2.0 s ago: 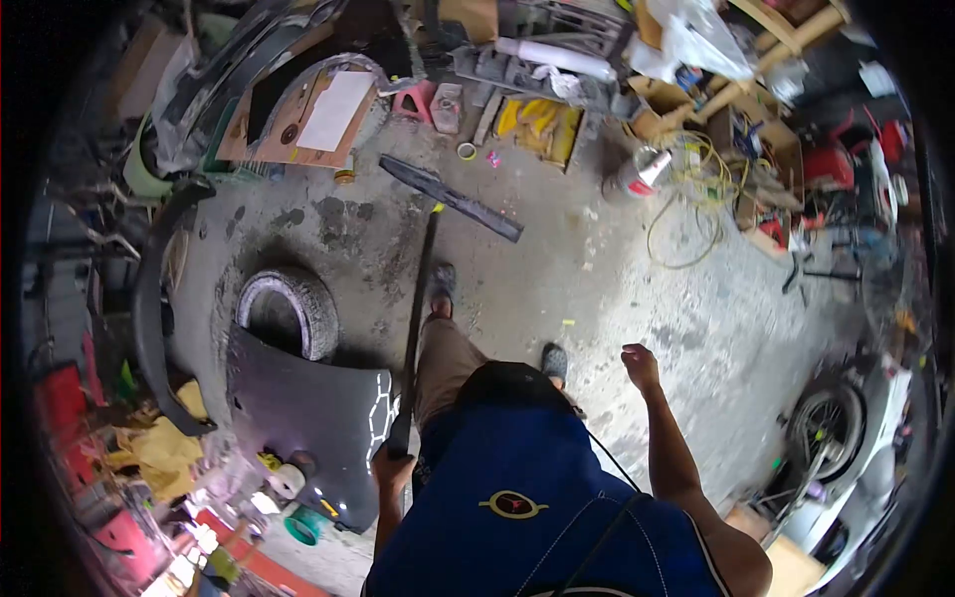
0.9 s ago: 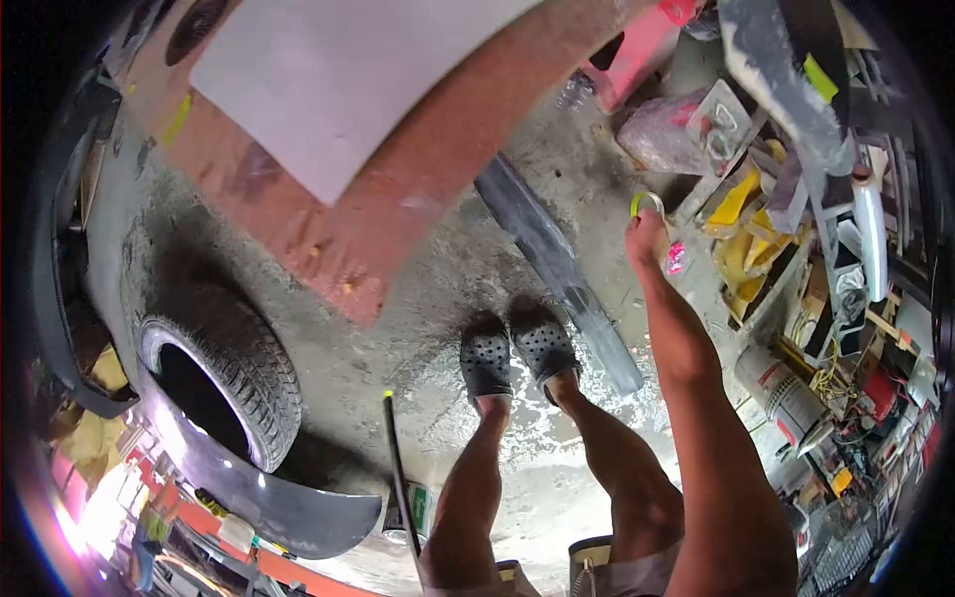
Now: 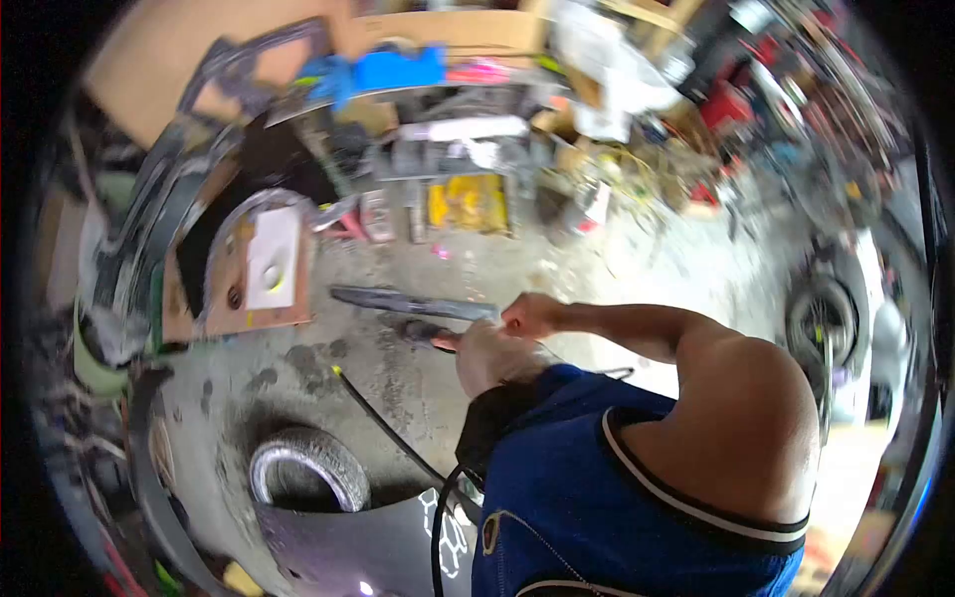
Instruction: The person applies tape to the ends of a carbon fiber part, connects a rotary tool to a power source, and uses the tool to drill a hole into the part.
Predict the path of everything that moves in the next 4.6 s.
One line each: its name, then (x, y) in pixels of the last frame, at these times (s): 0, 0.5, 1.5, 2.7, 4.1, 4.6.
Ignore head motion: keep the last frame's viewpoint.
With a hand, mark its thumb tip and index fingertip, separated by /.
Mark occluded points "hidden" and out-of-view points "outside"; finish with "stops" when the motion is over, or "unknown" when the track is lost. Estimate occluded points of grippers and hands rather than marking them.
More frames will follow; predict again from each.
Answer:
long carbon fiber strip: (410, 452) (609, 364) (769, 389) (791, 321) (741, 191) (741, 211)
left hand: (455, 531)/(448, 531) (541, 504)/(526, 470) (719, 462)/(709, 471) (830, 377)/(825, 380) (765, 206)/(733, 206) (748, 225)/(728, 231)
right hand: (507, 327)/(514, 323) (629, 388)/(614, 363) (758, 406)/(755, 409) (797, 326)/(790, 317) (748, 200)/(742, 201) (743, 211)/(737, 214)

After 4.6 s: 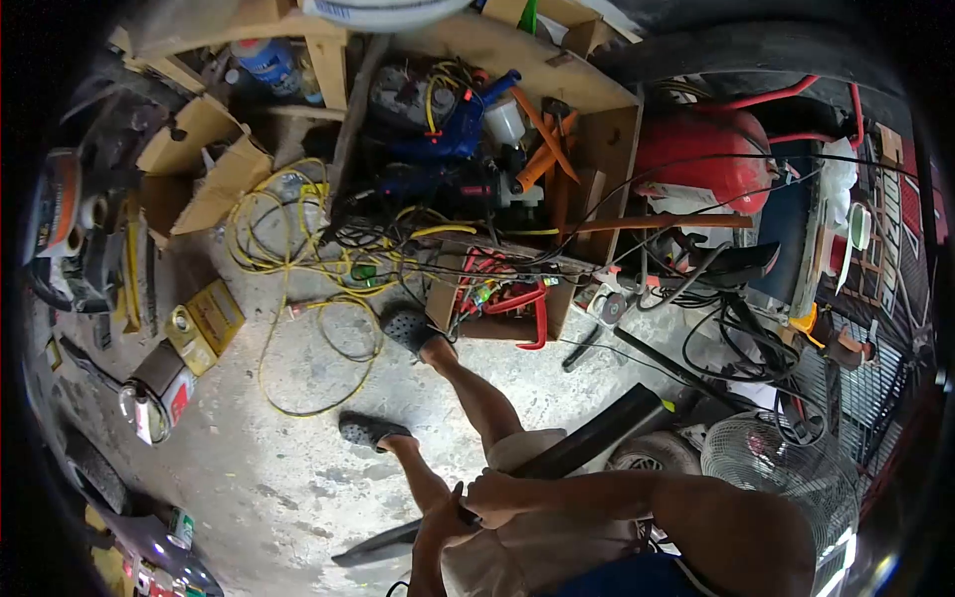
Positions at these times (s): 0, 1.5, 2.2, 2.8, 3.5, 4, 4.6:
long carbon fiber strip: (515, 478) (404, 585) outside (284, 547) (274, 509) (274, 509) (263, 521)
blue rotary tool with flexible shaft and cord: hidden (314, 265) (259, 587) (264, 503) (269, 460) (268, 459) (264, 472)
left hand: (486, 530)/(464, 483) outside/(434, 588) outside (301, 546)/(303, 550) (291, 511)/(281, 520) (292, 509)/(280, 519) (255, 493)/(234, 490)
right hand: (488, 515)/(478, 502) (401, 191)/(413, 155) outside/(224, 591) (233, 482)/(235, 478) (241, 434)/(243, 426) (249, 425)/(237, 420) (232, 431)/(228, 432)

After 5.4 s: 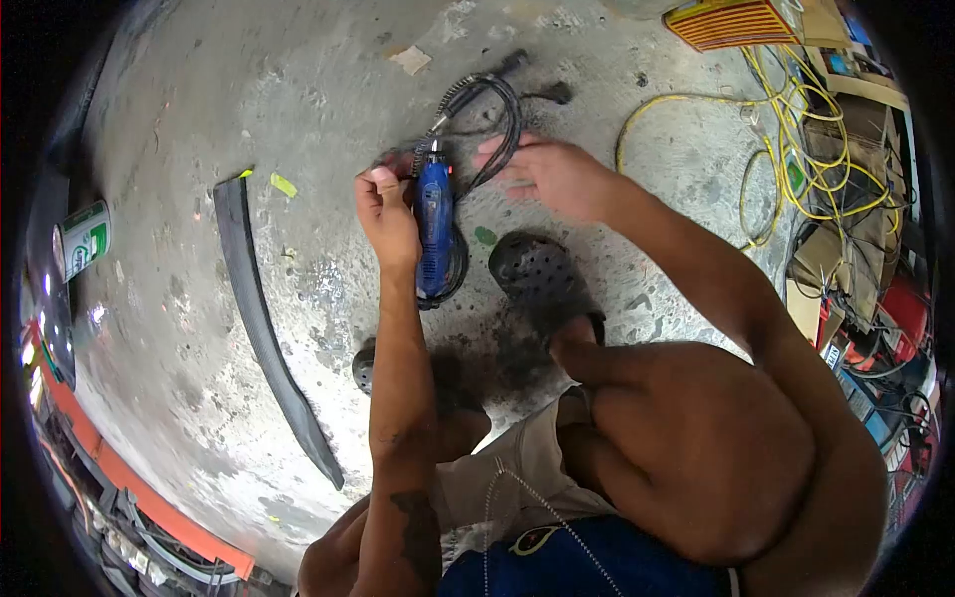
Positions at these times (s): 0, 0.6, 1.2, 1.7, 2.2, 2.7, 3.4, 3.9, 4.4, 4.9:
blue rotary tool with flexible shaft and cord: (434, 224) (428, 244) (442, 260) (471, 265) (472, 262) (461, 253) (486, 253) (563, 276) (653, 224) (708, 297)
left hand: (385, 164)/(393, 162) (455, 188)/(419, 158) (453, 202)/(404, 171) (470, 197)/(425, 195) (447, 199)/(390, 196) (399, 202)/(396, 192) (289, 214)/(357, 221) (250, 149)/(297, 150) (116, 275)/(146, 264) unknown
right hand: (505, 162)/(490, 151) (505, 97)/(508, 102) (514, 97)/(462, 64) (461, 162)/(451, 141) (444, 203)/(426, 203) (513, 126)/(505, 108) (470, 197)/(492, 139) (534, 207)/(622, 109) (720, 192)/(709, 195) (689, 176)/(689, 160)

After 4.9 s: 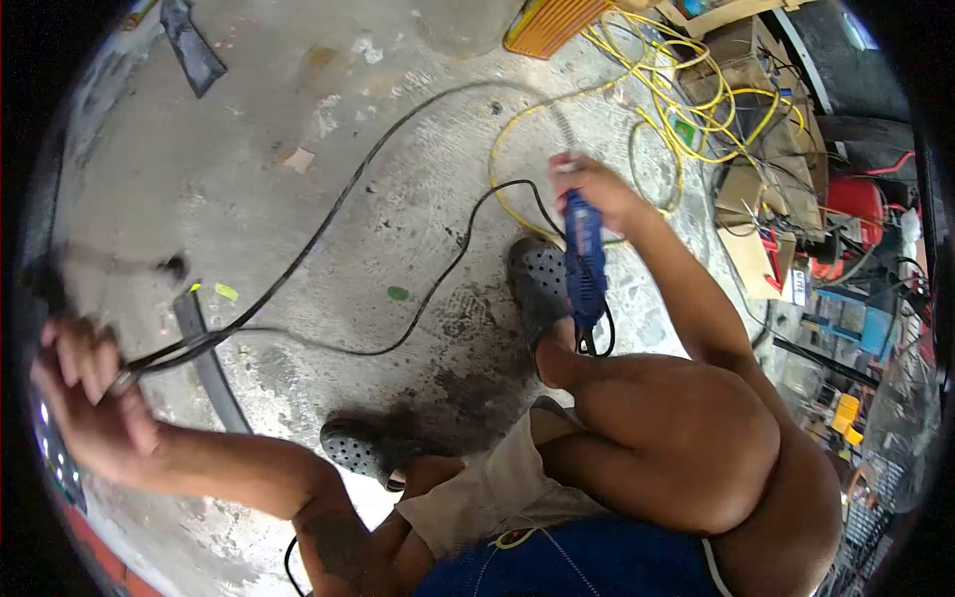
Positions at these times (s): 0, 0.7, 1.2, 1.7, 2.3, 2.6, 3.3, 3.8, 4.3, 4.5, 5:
blue rotary tool with flexible shaft and cord: (585, 266) (486, 289) (486, 284) (483, 288) (456, 299) (469, 296) (496, 265) (495, 272) (495, 274) (496, 284) (491, 273)
yellow extension cord with white socket: (622, 97) (622, 97) (622, 97) (622, 97) (628, 102) (608, 106) (594, 57) (618, 69) (634, 64) (636, 76) (340, 293)
left hand: (47, 361)/(54, 335) (342, 130)/(393, 143) (390, 263)/(393, 188) (217, 228)/(215, 177) (371, 204)/(368, 174) (485, 169)/(475, 134) (604, 89)/(589, 64) (554, 111)/(567, 77) (559, 121)/(570, 95) (577, 126)/(584, 100) (303, 343)/(297, 337)
right hand: (549, 172)/(549, 159) (422, 155)/(396, 166) (526, 25)/(522, 6) (657, 112)/(653, 104) (630, 106)/(632, 97) (614, 120)/(622, 105) (629, 86)/(631, 61) (647, 114)/(641, 111) (644, 117)/(645, 116) (649, 121)/(646, 117) (678, 154)/(674, 155)

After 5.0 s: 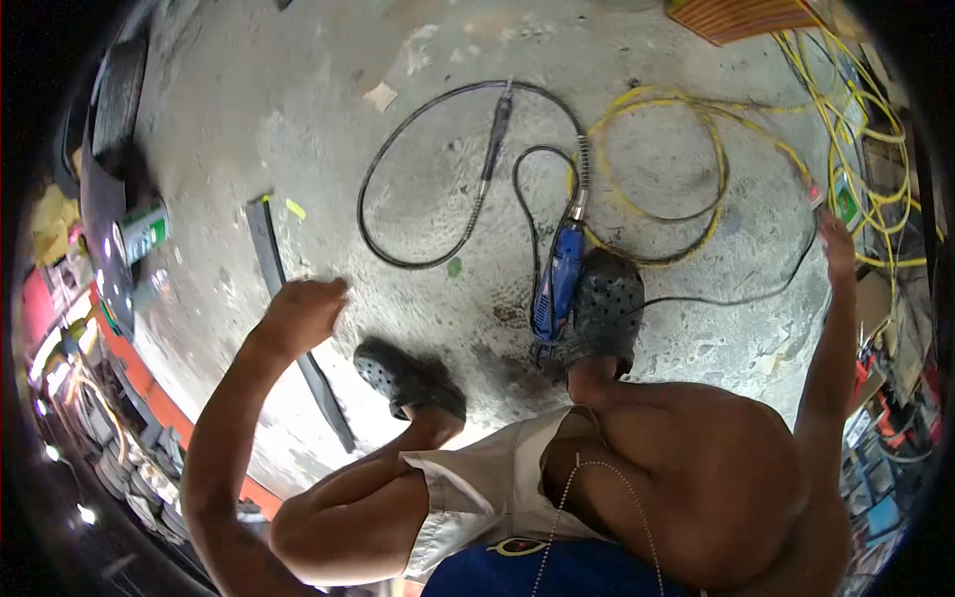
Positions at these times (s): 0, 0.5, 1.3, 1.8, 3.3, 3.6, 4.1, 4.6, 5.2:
long carbon fiber strip: (306, 361) (306, 361) (306, 361) (306, 361) (225, 362) (229, 368) (284, 361) (317, 366) (334, 353)
blue rotary tool with flexible shaft and cord: (558, 281) (556, 285) (548, 291) (598, 281) (622, 258) (608, 256) (452, 307) (472, 302) (479, 302)
left hand: (343, 299)/(340, 290) (362, 473)/(357, 475) (330, 379)/(326, 376) (332, 366)/(330, 362) (305, 382)/(287, 360) (305, 388)/(290, 365) (343, 416)/(330, 391) (353, 427)/(343, 402) (349, 348)/(330, 316)
right hand: (830, 219)/(826, 216) (537, 256)/(526, 230) (490, 163)/(511, 139) (540, 270)/(588, 255) (580, 297)/(603, 284) (577, 290)/(590, 298) (353, 293)/(363, 287) (336, 347)/(329, 323) (332, 342)/(328, 322)

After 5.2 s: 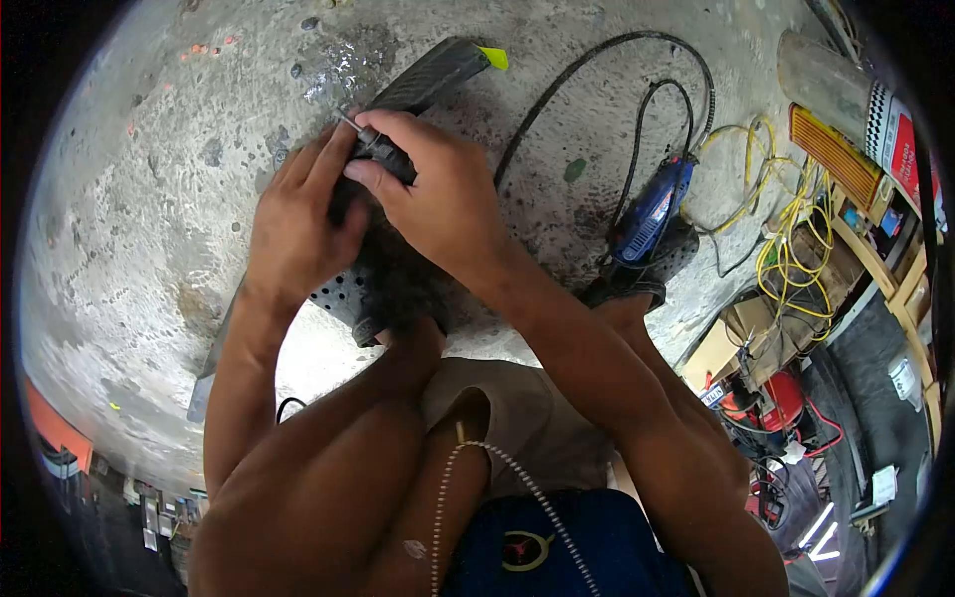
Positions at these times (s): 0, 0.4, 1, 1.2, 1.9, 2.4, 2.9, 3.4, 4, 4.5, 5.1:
long carbon fiber strip: (337, 194) (364, 164) (364, 160) (361, 162) stops
blue rotary tool with flexible shaft and cord: (652, 210) (649, 205) (639, 191) (633, 190) (624, 179) stops
left hand: (337, 195)/(352, 113) (348, 182)/(371, 99) stops
right hand: (353, 167)/(367, 118) (500, 156)/(486, 139) (488, 121)/(472, 101) (487, 121)/(471, 102) (479, 117)/(473, 98) (471, 116)/(474, 95) (472, 120)/(478, 91) stops

